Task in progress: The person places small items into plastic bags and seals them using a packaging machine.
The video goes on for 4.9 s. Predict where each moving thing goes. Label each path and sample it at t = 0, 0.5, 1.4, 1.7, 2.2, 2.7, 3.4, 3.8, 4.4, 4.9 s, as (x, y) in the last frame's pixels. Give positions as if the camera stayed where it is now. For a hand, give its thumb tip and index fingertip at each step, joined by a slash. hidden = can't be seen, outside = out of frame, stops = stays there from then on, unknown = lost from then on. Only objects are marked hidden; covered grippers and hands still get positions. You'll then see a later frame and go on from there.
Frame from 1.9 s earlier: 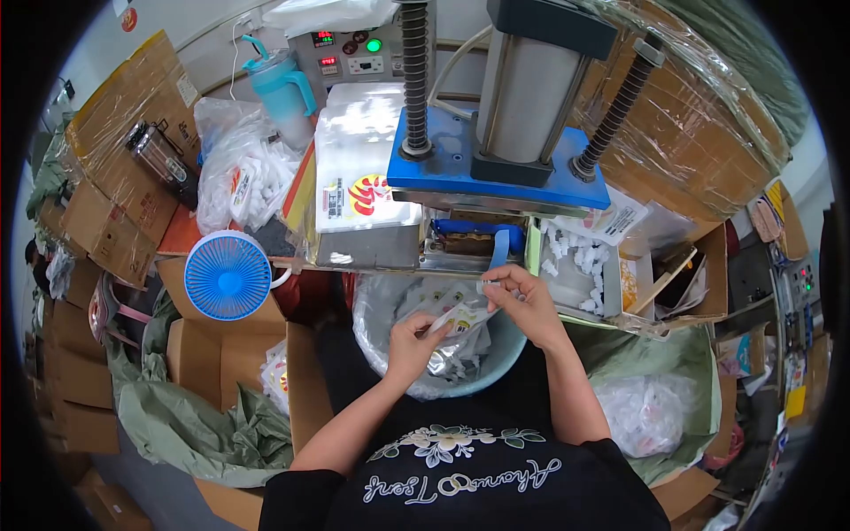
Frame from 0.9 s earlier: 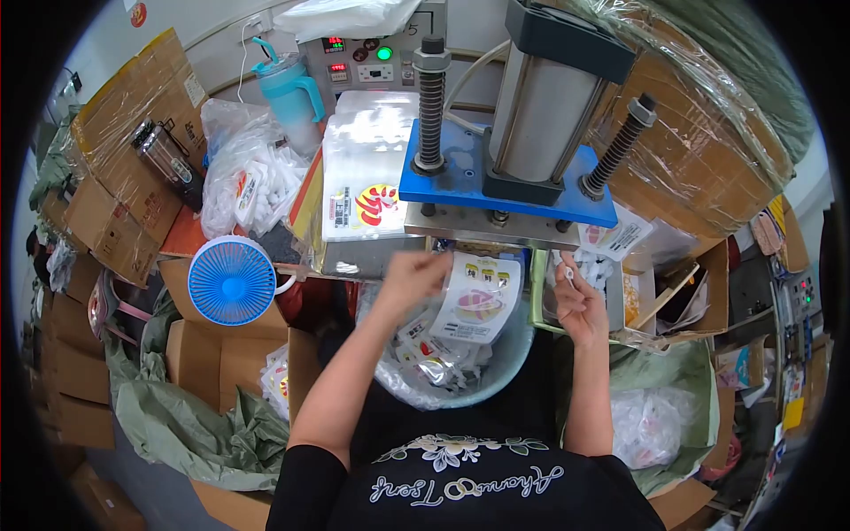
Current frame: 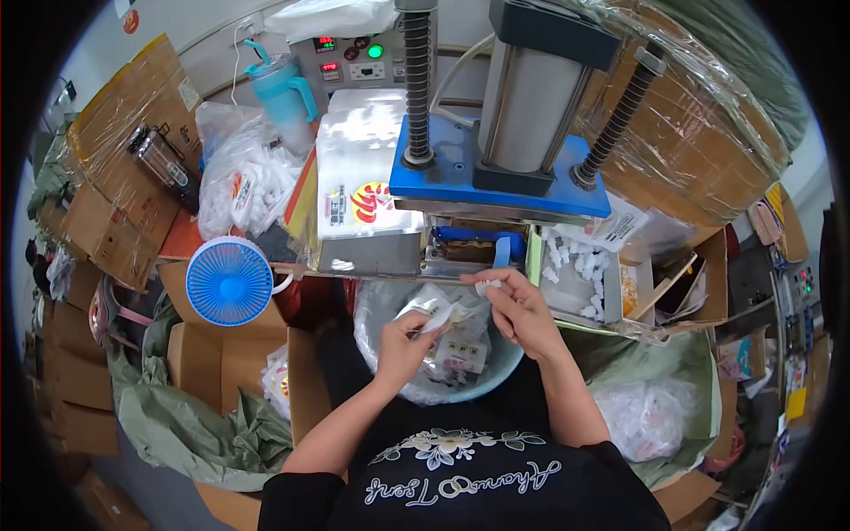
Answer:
printed plastic pouch: (441, 316) (464, 317) (463, 298) (463, 298) hidden hidden hidden hidden hidden hidden
printed plastic pouch: (369, 202) (369, 202) (376, 250) (436, 268) (463, 337) (458, 349) (475, 299) (449, 330) stops
small white plastic spout: (487, 285) (475, 259) hidden hidden hidden hidden hidden hidden hidden hidden
left hand: (440, 326)/(438, 326) (455, 303)/(452, 312) (390, 290)/(374, 255) (403, 296)/(398, 285) (446, 342)/(442, 340) (448, 343)/(445, 346) (455, 266)/(460, 272) (370, 180)/(362, 167) (369, 207)/(354, 187) (360, 215)/(355, 206)
right hand: (493, 289)/(482, 282) (529, 273)/(529, 249) (575, 262)/(567, 247) (564, 267)/(562, 256) (485, 320)/(483, 312) (486, 318)/(483, 306) (549, 273)/(552, 262) (558, 270)/(558, 266) (582, 250)/(572, 240) (560, 257)/(554, 240)

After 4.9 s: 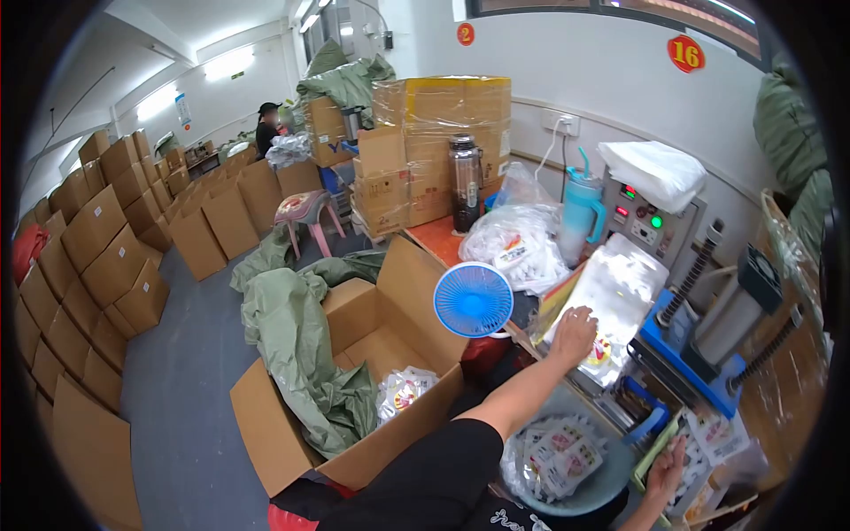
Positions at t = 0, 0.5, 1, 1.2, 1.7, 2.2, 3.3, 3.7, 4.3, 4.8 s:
printed plastic pouch: (595, 348) (595, 348) (595, 348) (595, 348) (595, 348) (590, 368) (599, 431) (592, 443) (586, 453) (627, 433)
small white plastic spout: hidden hidden hidden hidden hidden hidden hidden (630, 445) (621, 425) (649, 400)
left hand: (593, 332)/(593, 324) (595, 329)/(594, 322) (592, 325)/(592, 319) (592, 326)/(593, 318) (591, 327)/(594, 313) (568, 395)/(589, 368) (589, 433)/(581, 431) (578, 446)/(574, 442) (589, 442)/(581, 449) (631, 415)/(629, 422)
right hand: (678, 448)/(682, 435) (683, 449)/(679, 435) (686, 449)/(678, 452) (685, 449)/(677, 449) (684, 449)/(675, 448) (681, 448)/(671, 448) (681, 441)/(670, 445) (622, 440)/(624, 436) (654, 443)/(654, 436) (684, 459)/(684, 444)

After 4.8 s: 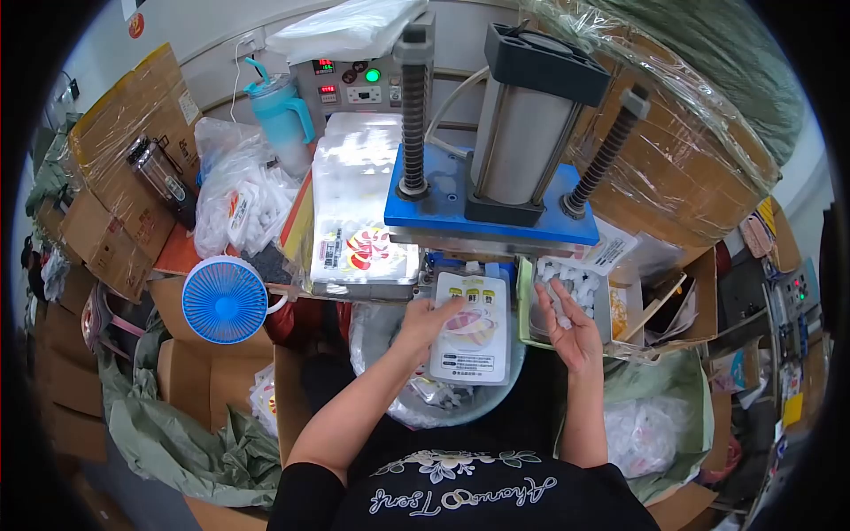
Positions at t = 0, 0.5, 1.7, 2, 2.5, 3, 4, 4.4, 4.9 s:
printed plastic pouch: (470, 327) (439, 388) (439, 388) (439, 388) hidden hidden hidden hidden hidden
printed plastic pouch: (367, 248) (367, 267) (471, 331) (463, 318) (468, 317) (468, 317) hidden hidden hidden
printed plastic pouch: hidden hidden (365, 248) (365, 248) (378, 290) (440, 344) (470, 327) (470, 310) (470, 310)
printed plastic pouch: hidden hidden hidden hidden (365, 247) (365, 247) (365, 247) (378, 269) (418, 307)
small white plastic spout: (551, 292) (551, 291) (474, 269) hidden hidden hidden hidden hidden hidden
small white plastic spout: hidden hidden hidden (550, 291) (536, 295) (486, 310) hidden hidden hidden
left hand: (462, 298)/(468, 303) (397, 311)/(384, 271) (460, 302)/(464, 310) (446, 287)/(444, 293) (375, 309)/(376, 305) (430, 355)/(429, 355) (460, 298)/(465, 301) (391, 316)/(381, 276) (396, 318)/(398, 311)
right hand: (566, 299)/(554, 281) (569, 291)/(552, 284) (562, 290)/(555, 274) (565, 292)/(553, 279) (546, 295)/(541, 285) (489, 316)/(487, 301) (558, 299)/(572, 282) (554, 286)/(555, 276) (562, 285)/(560, 290)

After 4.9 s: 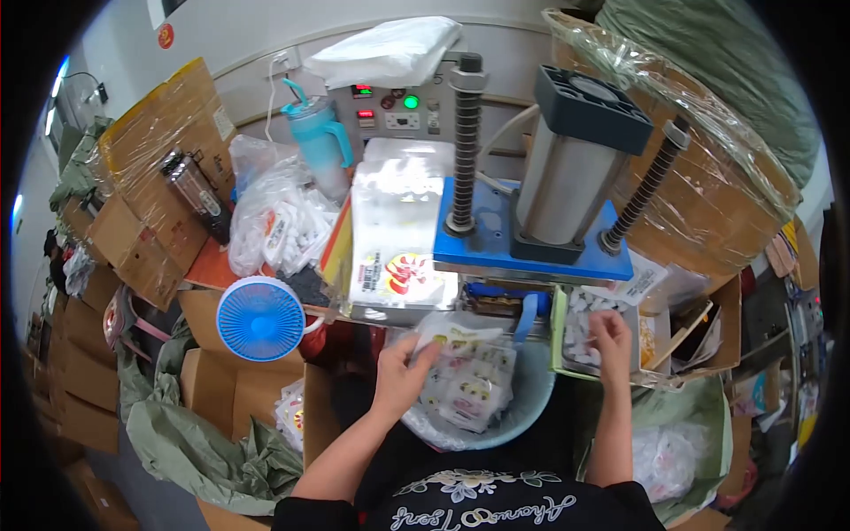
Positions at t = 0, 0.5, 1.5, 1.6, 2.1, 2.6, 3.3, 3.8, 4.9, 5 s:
printed plastic pouch: (458, 337) (484, 377) (496, 350) (496, 350) (496, 350) hidden hidden hidden hidden hidden
printed plastic pouch: (404, 273) (404, 273) (396, 284) (402, 298) (387, 312) (482, 371) (480, 383) (502, 356) hidden hidden
printed plastic pouch: hidden hidden hidden hidden hidden (404, 272) (404, 272) (404, 272) (483, 396) (487, 380)
small white plastic spout: hidden hidden hidden hidden hidden (545, 337) (498, 327) hidden hidden hidden
left hand: (436, 347)/(438, 340) (464, 382)/(463, 383) (436, 314)/(412, 275) (430, 338)/(416, 299) (413, 323)/(413, 314) (472, 374)/(468, 372) (477, 363)/(476, 372) (490, 327)/(490, 332) (472, 389)/(469, 390) (480, 376)/(475, 380)
right hand: (595, 317)/(592, 321) (505, 360)/(510, 351) (598, 308)/(590, 305) (615, 295)/(603, 291) (624, 311)/(611, 311) (546, 336)/(545, 325) (571, 326)/(566, 312) (610, 322)/(594, 311) (506, 377)/(501, 362) (519, 357)/(517, 339)

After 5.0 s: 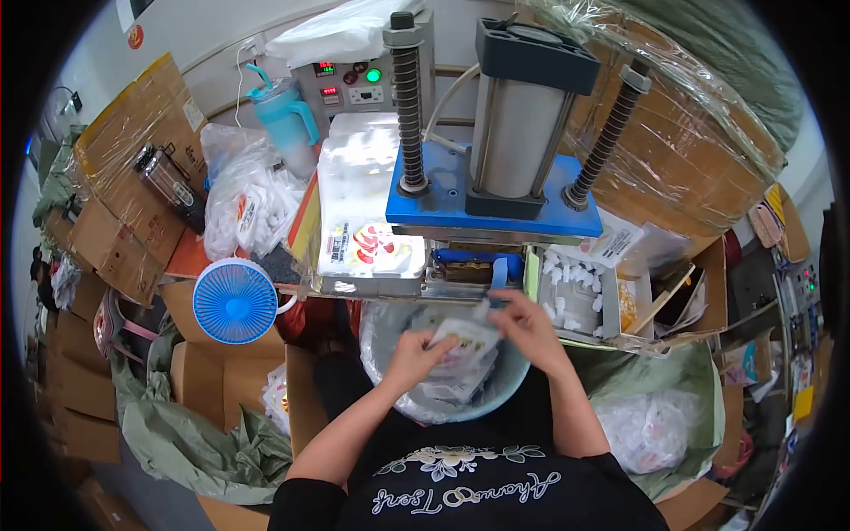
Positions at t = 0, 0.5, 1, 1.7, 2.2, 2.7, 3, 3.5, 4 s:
printed plastic pouch: (461, 348) (471, 318) (474, 309) hidden hidden hidden hidden hidden hidden
printed plastic pouch: (372, 244) (372, 244) (388, 291) (462, 336) (472, 315) (472, 315) hidden hidden hidden
printed plastic pouch: hidden hidden (370, 239) (370, 239) (370, 239) (373, 264) (453, 354) (457, 359) (456, 349)
small white plastic spout: hidden (559, 280) (546, 281) (475, 283) hidden hidden hidden hidden hidden
small white plastic spout: hidden hidden hidden hidden hidden hidden (571, 284) (497, 309) (491, 333)
left hand: (453, 344)/(449, 348) (459, 289)/(458, 297) (384, 311)/(387, 303) (453, 328)/(454, 335) (433, 280)/(431, 274) (374, 286)/(370, 278) (434, 340)/(439, 339) (447, 348)/(450, 347) (446, 361)/(441, 363)
right hand: (489, 322)/(486, 303) (568, 286)/(558, 272) (551, 288)/(547, 279) (528, 299)/(531, 276) (547, 303)/(549, 290) (594, 281)/(591, 274) (573, 285)/(572, 274) (501, 313)/(499, 304) (478, 338)/(473, 330)

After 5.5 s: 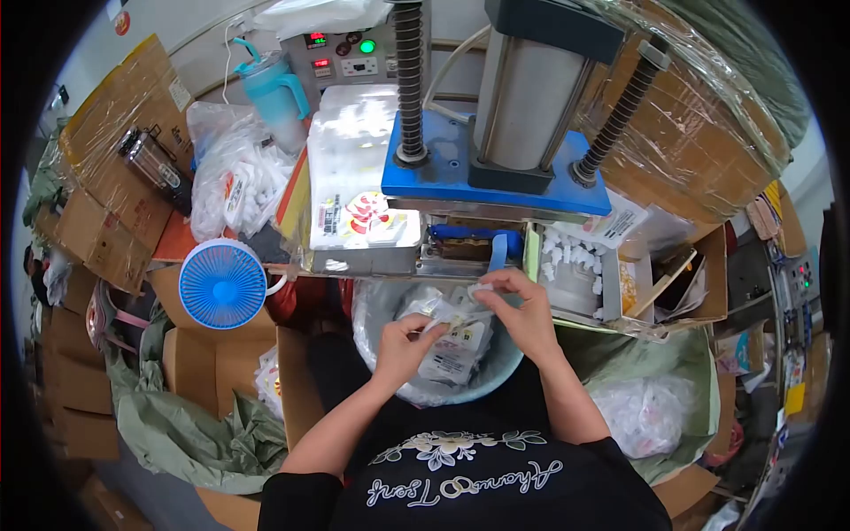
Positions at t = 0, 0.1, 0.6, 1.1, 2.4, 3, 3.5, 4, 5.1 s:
printed plastic pouch: (452, 313) (455, 330) (471, 341) (472, 340) (463, 302) (457, 309) hidden hidden hidden
printed plastic pouch: (365, 214) (365, 214) (365, 214) (365, 214) (365, 214) (354, 230) (455, 334) (473, 312) (449, 350)
printed plastic pouch: hidden hidden hidden hidden hidden hidden (364, 217) (364, 217) (450, 297)
small white plastic spout: (481, 289) (474, 300) (493, 305) (486, 311) hidden hidden hidden hidden hidden
small white plastic spout: hidden hidden hidden hidden hidden hidden (479, 314) (477, 245) hidden
left hand: (443, 329)/(440, 329) (438, 334)/(434, 336) (463, 333)/(461, 333) (459, 335)/(458, 333) (462, 267)/(463, 276) (366, 281)/(364, 261) (445, 336)/(441, 332) (465, 283)/(470, 286) (434, 309)/(432, 311)
right hand: (484, 297)/(484, 281) (479, 307)/(479, 292) (500, 305)/(492, 296) (495, 306)/(487, 301) (553, 282)/(550, 270) (562, 270)/(563, 261) (486, 316)/(481, 307) (557, 269)/(559, 250) (563, 264)/(559, 248)

